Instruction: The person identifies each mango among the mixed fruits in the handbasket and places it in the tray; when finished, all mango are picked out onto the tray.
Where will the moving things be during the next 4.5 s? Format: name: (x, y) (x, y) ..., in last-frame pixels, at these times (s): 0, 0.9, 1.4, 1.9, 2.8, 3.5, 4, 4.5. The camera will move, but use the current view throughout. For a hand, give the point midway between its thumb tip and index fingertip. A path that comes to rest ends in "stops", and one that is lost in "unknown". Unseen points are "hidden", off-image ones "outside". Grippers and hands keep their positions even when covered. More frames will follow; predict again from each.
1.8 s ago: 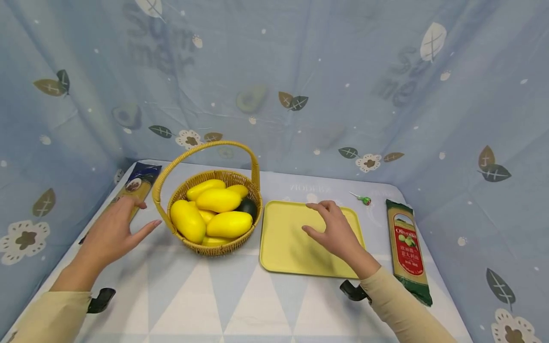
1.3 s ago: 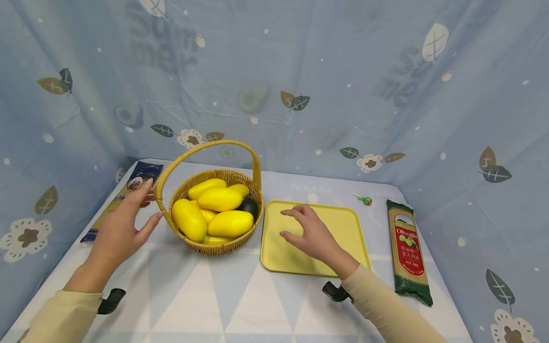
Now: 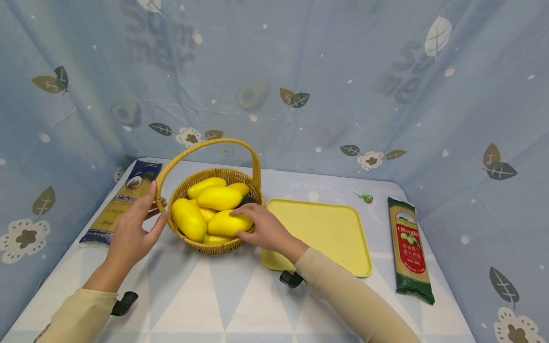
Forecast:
yellow mango: (229, 223) (260, 220) (284, 216) (293, 213) (287, 212) stops
right hand: (231, 224) (264, 224) (286, 219) (294, 216) (286, 217) (284, 214) (268, 208) (239, 202)

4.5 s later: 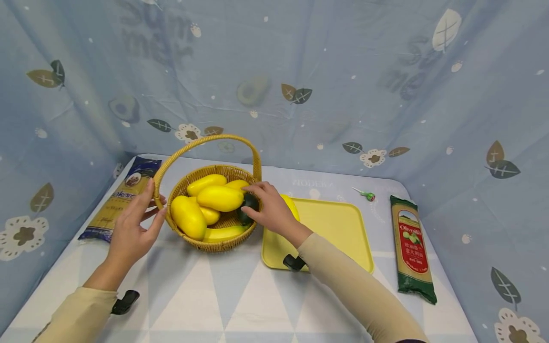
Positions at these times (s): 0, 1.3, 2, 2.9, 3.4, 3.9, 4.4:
yellow mango: (220, 198) (225, 199) (268, 203) (320, 213) stops
right hand: (239, 200) (227, 200) (271, 207) (323, 214) (320, 214) (319, 207) (279, 207)

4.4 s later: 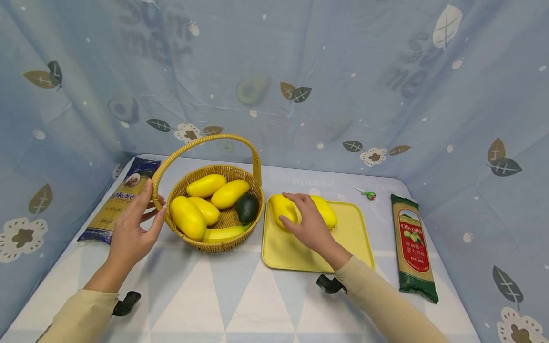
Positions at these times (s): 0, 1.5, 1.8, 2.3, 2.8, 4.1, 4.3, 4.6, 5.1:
yellow mango: (188, 217) (187, 216) (195, 214) (238, 207) (309, 208) (357, 215) stops
right hand: (279, 207) (187, 221) (195, 216) (239, 210) (311, 211) (361, 217) (363, 215) (353, 211) (304, 207)

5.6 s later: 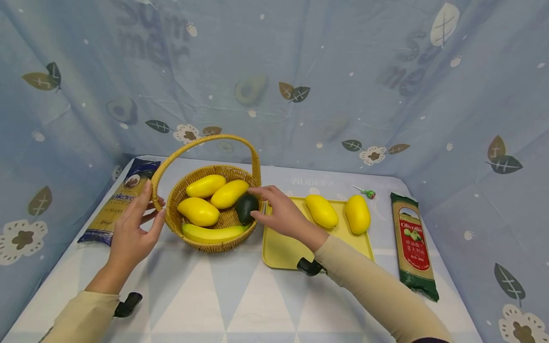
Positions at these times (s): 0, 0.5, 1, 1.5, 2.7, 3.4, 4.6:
yellow mango: (198, 212) (198, 212) (194, 211) (194, 212) (230, 205) (286, 232) (285, 250)
right hand: (247, 203) (207, 205) (191, 211) (193, 214) (232, 209) (289, 235) (292, 240)

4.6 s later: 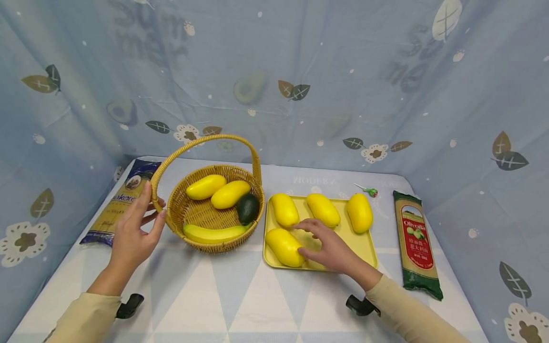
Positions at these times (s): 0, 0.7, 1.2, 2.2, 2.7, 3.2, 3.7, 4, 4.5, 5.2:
yellow mango: (231, 194) (231, 194) (226, 196) (205, 209) (207, 209) (218, 204) (267, 209) (309, 220) (325, 243) (323, 245)
right hand: (294, 239) (258, 202) (230, 194) (204, 209) (204, 210) (215, 204) (265, 208) (304, 220) (320, 243) (319, 236)

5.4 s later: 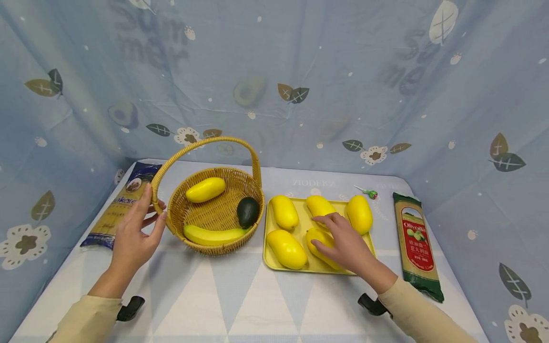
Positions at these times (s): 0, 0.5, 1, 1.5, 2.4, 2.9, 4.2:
yellow mango: (205, 190) (205, 190) (205, 190) (205, 190) (205, 202) (204, 206) (243, 204)
right hand: (309, 232) (268, 212) (229, 195) (212, 188) (206, 194) (203, 205) (244, 204)

